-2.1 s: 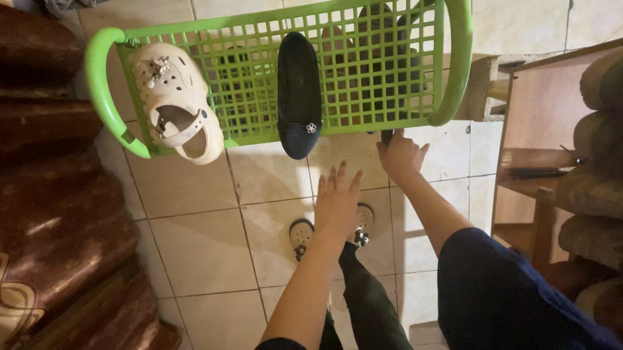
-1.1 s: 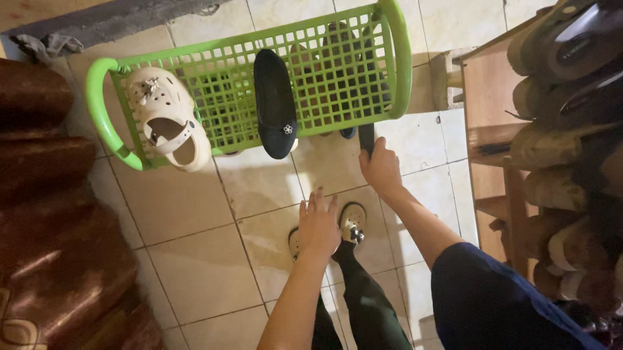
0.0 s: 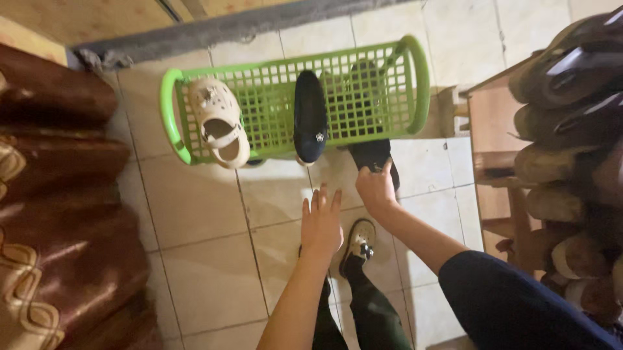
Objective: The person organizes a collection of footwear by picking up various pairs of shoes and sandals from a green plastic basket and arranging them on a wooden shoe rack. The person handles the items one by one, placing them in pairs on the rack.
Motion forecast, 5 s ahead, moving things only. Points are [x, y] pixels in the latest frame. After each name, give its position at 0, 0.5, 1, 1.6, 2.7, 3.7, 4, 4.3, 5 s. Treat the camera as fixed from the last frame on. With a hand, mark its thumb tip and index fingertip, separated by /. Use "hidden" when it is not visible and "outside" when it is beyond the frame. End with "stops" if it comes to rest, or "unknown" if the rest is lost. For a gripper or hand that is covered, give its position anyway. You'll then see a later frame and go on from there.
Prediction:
black slide sandal: [371, 148] [368, 156] [366, 160] [382, 223] hidden outside outside outside outside
left hand: [333, 222]/[336, 188] [328, 233]/[327, 200] [315, 240]/[315, 211] [334, 234]/[360, 200] unknown
right hand: [369, 183]/[370, 180] [366, 189]/[366, 189] [371, 198]/[371, 196] [360, 259]/[368, 253] unknown

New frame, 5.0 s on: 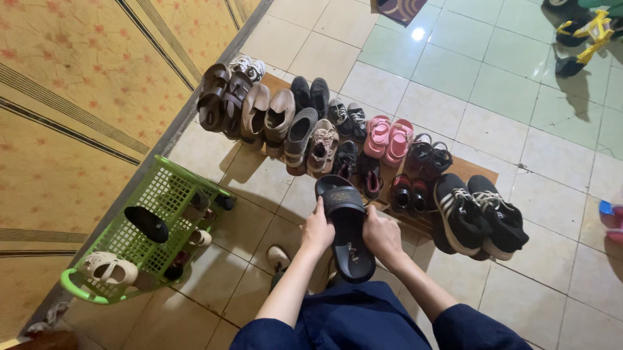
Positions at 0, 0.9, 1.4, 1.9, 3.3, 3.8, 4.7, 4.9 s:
black slide sandal: [346, 227] [317, 221] [326, 207] [331, 196] [396, 152] [395, 152] [392, 150] [390, 150]
left hand: [328, 221]/[317, 196] [291, 210]/[287, 187] [298, 195]/[296, 172] [308, 185]/[305, 163] [360, 149]/[356, 134] [354, 152]/[351, 142] stops
right hand: [368, 218]/[370, 214] [317, 217]/[326, 204] [321, 217]/[335, 206] [304, 220]/[337, 189] [378, 153]/[400, 143] [375, 157]/[397, 143] stops

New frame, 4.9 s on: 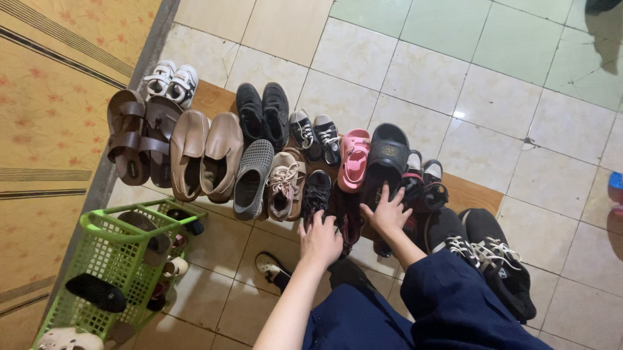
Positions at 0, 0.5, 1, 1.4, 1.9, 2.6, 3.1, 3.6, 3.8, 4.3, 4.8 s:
black slide sandal: [386, 166] [389, 191] [389, 191] [389, 191] [389, 191] [389, 191] hidden hidden hidden hidden hidden
left hand: [339, 235]/[332, 217] [327, 238]/[318, 209] [270, 288]/[248, 243] outside outside outside outside outside outside outside outside
right hand: [362, 206]/[388, 182] [355, 188]/[379, 162] [302, 231]/[333, 175] outside outside outside outside outside outside outside outside

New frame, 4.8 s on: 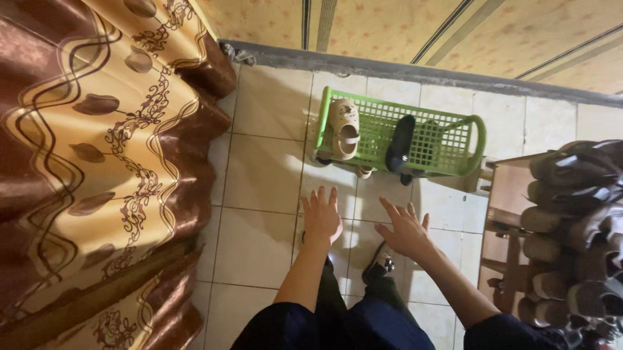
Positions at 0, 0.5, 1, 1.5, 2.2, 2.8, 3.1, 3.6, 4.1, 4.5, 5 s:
mauve pointed slingback shoe: hidden hidden [332, 131] [336, 130] [338, 170] [300, 158] [290, 130] [407, 134] [613, 237] [574, 303] outside
left hand: [335, 215]/[333, 187] [326, 189]/[323, 167] [323, 189]/[321, 170] [321, 192]/[318, 174] [323, 204]/[320, 188] [306, 185]/[289, 171] [299, 163]/[272, 143] [393, 175]/[371, 128] [535, 240]/[572, 193] [542, 303]/[548, 260] outside/[585, 313]
right hand: [376, 228]/[383, 197] [344, 196]/[346, 174] [333, 177]/[338, 153] [328, 157]/[332, 146] [336, 200]/[340, 182] [315, 207]/[311, 185] [309, 184]/[309, 156] [416, 183]/[446, 159] [618, 277]/[613, 268] [564, 315]/[559, 312] outside/[561, 349]

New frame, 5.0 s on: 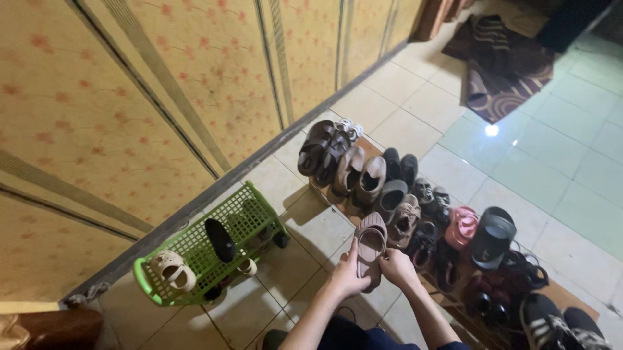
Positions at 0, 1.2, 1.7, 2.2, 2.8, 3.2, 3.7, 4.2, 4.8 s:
mauve pointed slingback shoe: [370, 250] [387, 218] [399, 192] [388, 163] [388, 151] [386, 146] [393, 149] [391, 149] [389, 153]
left hand: [370, 279]/[350, 237] [375, 266]/[383, 229] [390, 237]/[394, 204] [385, 201]/[384, 174] [378, 179]/[376, 159] [374, 173]/[371, 159] [374, 174]/[371, 163] [372, 173]/[369, 164] [368, 170]/[365, 157]
right hand: [381, 255]/[383, 257] [395, 240]/[399, 240] [394, 221]/[410, 220] [384, 202]/[394, 197] [388, 179]/[391, 174] [384, 171]/[390, 168] [387, 179]/[397, 174] [387, 178]/[396, 176] [393, 167]/[402, 164]

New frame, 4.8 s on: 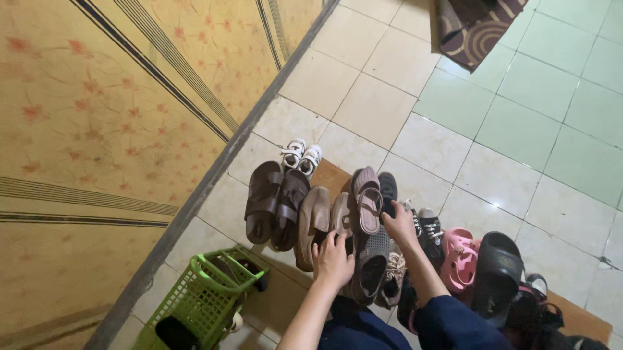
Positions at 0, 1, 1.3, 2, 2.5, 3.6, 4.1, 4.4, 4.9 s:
left hand: [351, 258]/[342, 233] outside/[329, 312] outside outside outside outside outside outside outside
right hand: [384, 214]/[395, 202] outside/[378, 297] outside outside outside outside outside outside outside/[268, 344]

